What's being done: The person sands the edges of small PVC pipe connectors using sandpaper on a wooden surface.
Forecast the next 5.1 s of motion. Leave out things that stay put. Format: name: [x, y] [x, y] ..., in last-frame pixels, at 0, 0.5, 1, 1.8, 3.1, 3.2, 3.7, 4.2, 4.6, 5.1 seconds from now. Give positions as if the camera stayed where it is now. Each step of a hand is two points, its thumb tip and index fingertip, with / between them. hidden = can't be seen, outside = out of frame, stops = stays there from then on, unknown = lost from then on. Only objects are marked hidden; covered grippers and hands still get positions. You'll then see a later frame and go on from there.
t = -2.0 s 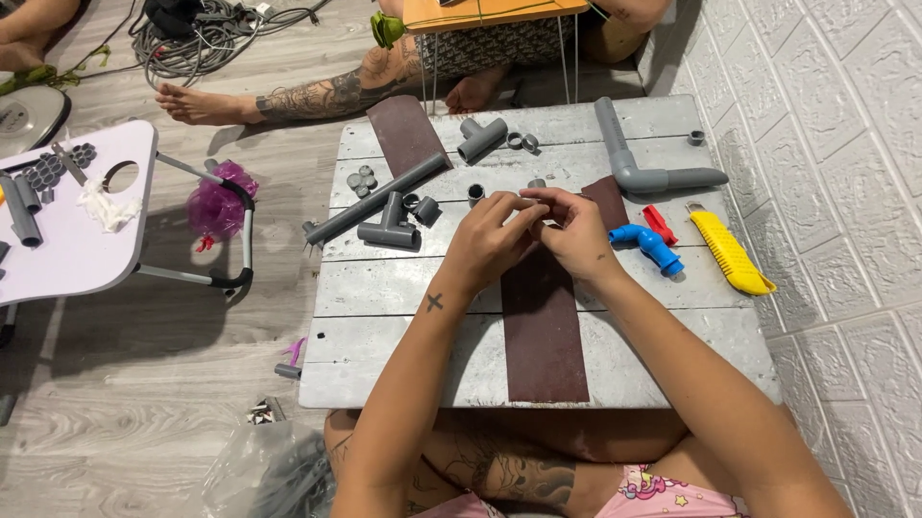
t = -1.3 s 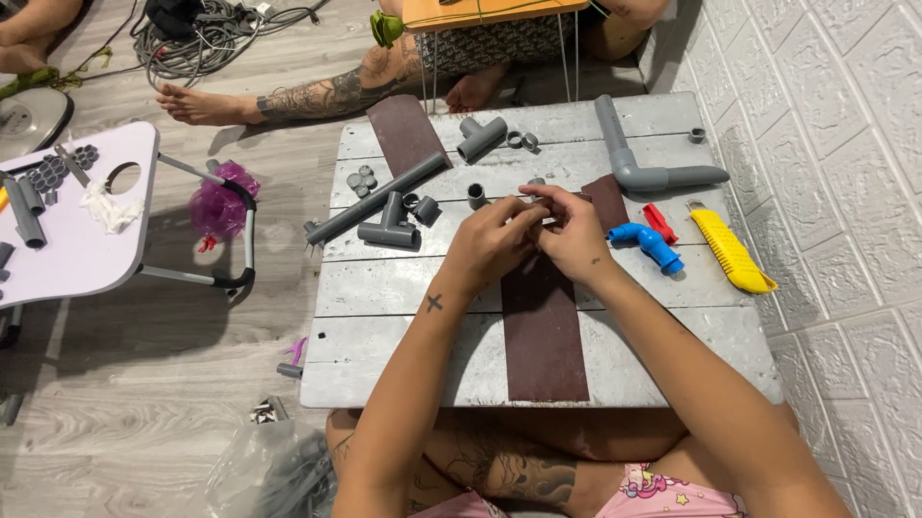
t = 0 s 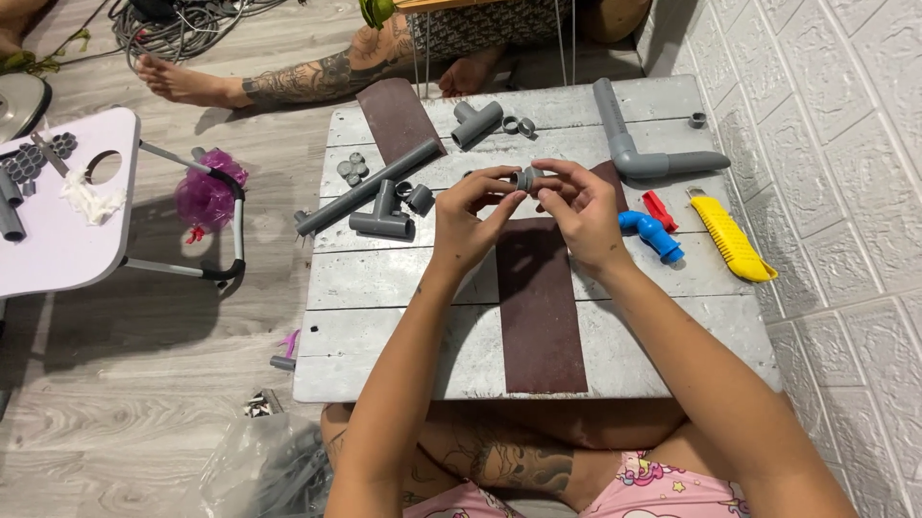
gray PVC ring connector: [529, 180] [529, 185] [525, 186] [534, 199] [527, 186] [525, 182] [525, 180] [526, 183] hidden hidden
small gray PVC ring: hidden hidden hidden hidden hidden hidden [512, 175] [519, 183] [521, 195] hidden
left hand: [523, 190]/[517, 190] [528, 205]/[524, 179] [527, 201]/[524, 169] [536, 209]/[538, 181] [529, 193]/[526, 171] [526, 192]/[520, 169] [512, 184]/[513, 157] [521, 196]/[515, 176] [523, 208]/[514, 203] [524, 223]/[518, 212]
right hand: [538, 192]/[532, 162] [544, 192]/[531, 165] [530, 201]/[511, 197] [520, 210]/[520, 229] [539, 181]/[533, 184] [540, 180]/[532, 187] [523, 192]/[529, 179] [525, 188]/[530, 179] [522, 200]/[532, 182] [521, 213]/[512, 201]

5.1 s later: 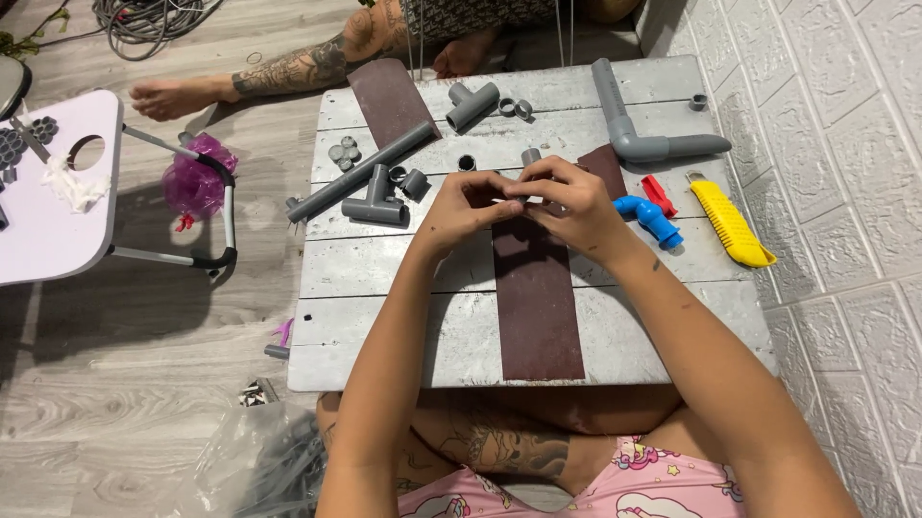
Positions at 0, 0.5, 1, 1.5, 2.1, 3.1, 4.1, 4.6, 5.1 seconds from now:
gray PVC ring connector: hidden hidden hidden [549, 186] hidden [524, 181] [515, 180] hidden hidden
thin gray PVC ring: hidden hidden hidden [491, 177] [493, 175] [511, 175] hidden hidden hidden
left hand: [519, 210]/[513, 199] [525, 207]/[520, 179] [521, 195]/[522, 184] [455, 151]/[466, 193] [482, 193]/[487, 180] [511, 186]/[515, 162] [527, 189]/[521, 164] stops
right hand: [516, 200]/[507, 188] [530, 205]/[532, 199] [536, 199]/[516, 178] [568, 164]/[538, 146] [537, 171]/[509, 170] [520, 182]/[519, 168] [525, 175]/[516, 172] stops

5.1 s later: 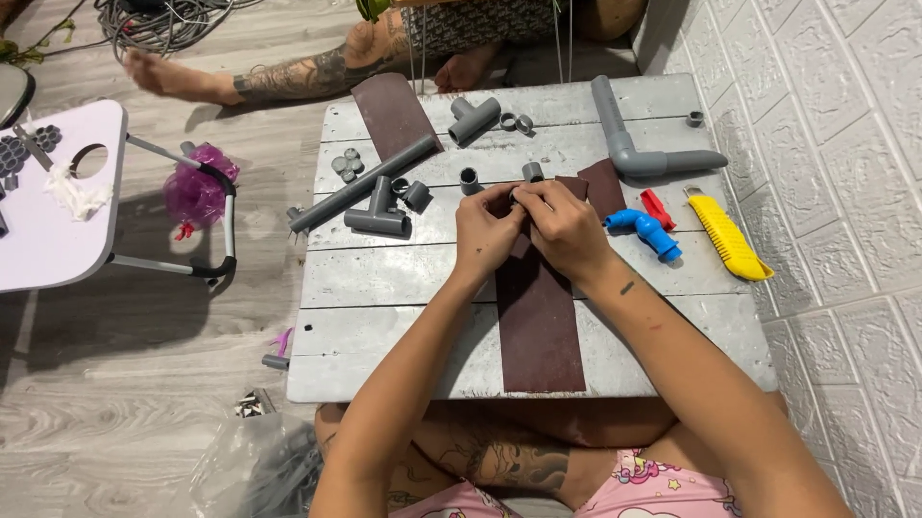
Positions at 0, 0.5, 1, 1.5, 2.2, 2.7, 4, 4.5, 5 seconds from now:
gray PVC ring connector: hidden hidden [516, 194] [537, 189] [544, 189] [543, 204] [541, 181] [539, 188] [537, 195]
open gray PVC ring: [509, 121] [509, 121] [509, 121] [509, 121] hidden hidden hidden hidden [511, 200]
left hand: [522, 204]/[527, 183] [522, 205]/[525, 187] [529, 204]/[524, 184] [495, 209]/[499, 187] [495, 120]/[502, 114] [498, 133]/[505, 133] [537, 196]/[538, 167] [542, 196]/[538, 168] [535, 207]/[532, 171]
right hand: [527, 194]/[519, 192] [530, 195]/[521, 199] [529, 192]/[519, 189] [534, 231]/[511, 192] [542, 193]/[541, 173] [528, 198]/[534, 182] [534, 194]/[538, 167] [546, 193]/[535, 172] [536, 211]/[533, 182]

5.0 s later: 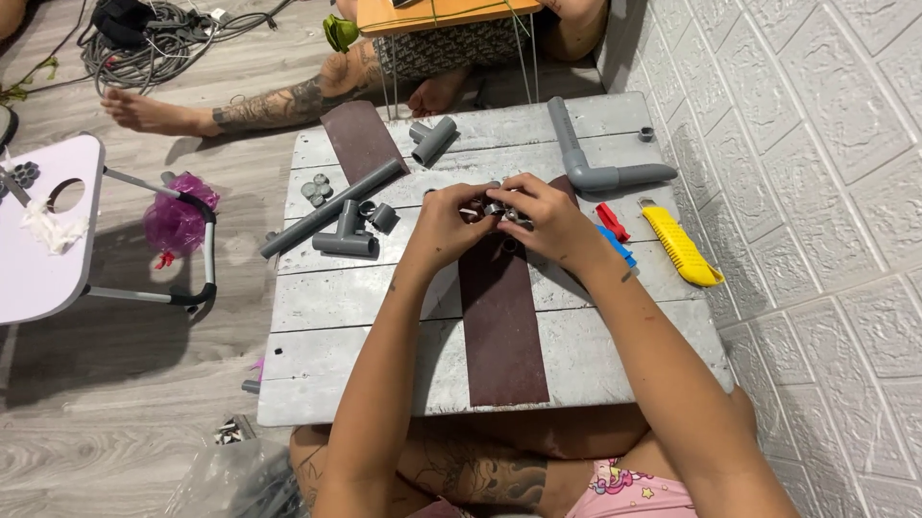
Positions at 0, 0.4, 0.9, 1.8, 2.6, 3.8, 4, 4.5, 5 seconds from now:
gray PVC ring connector: [497, 209] [495, 200] [501, 200] [503, 201] [511, 190] [508, 189] [505, 187] [505, 192] [498, 200]
gray PVC ring piece: hidden hidden hidden hidden [489, 192] [489, 189] [485, 189] [461, 199] [461, 199]
left hand: [495, 221]/[492, 186] [491, 214]/[496, 177] [492, 212]/[499, 181] [485, 207]/[492, 184] [486, 198]/[499, 183] [498, 199]/[502, 171] [500, 192]/[503, 180] [443, 186]/[442, 158] [361, 229]/[360, 223]
right hand: [497, 224]/[492, 196] [504, 206]/[499, 182] [507, 202]/[501, 186] [497, 208]/[502, 190] [511, 196]/[509, 177] [507, 197]/[512, 183] [509, 196]/[509, 182] [502, 200]/[501, 179] [496, 203]/[489, 184]

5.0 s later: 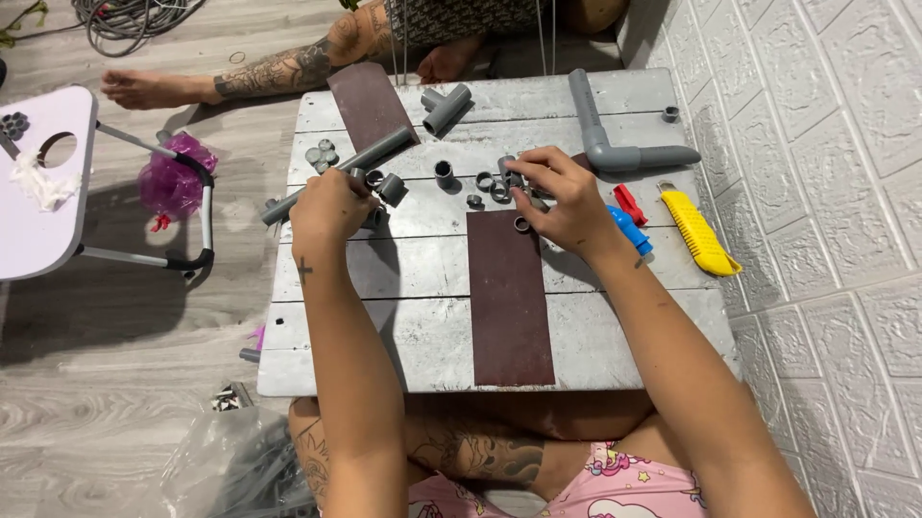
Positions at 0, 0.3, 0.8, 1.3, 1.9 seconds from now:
short gray PVC sleeve: [390, 189] [453, 171] [505, 173] [422, 180] [422, 180]
left hand: [367, 207]/[366, 200] [456, 184]/[458, 178] [502, 181]/[507, 155] [515, 170]/[519, 140] [524, 191]/[529, 169]
right hand: [512, 183]/[505, 162] [504, 193]/[506, 164] [516, 181]/[518, 159] [522, 173]/[526, 148] [525, 186]/[520, 155]

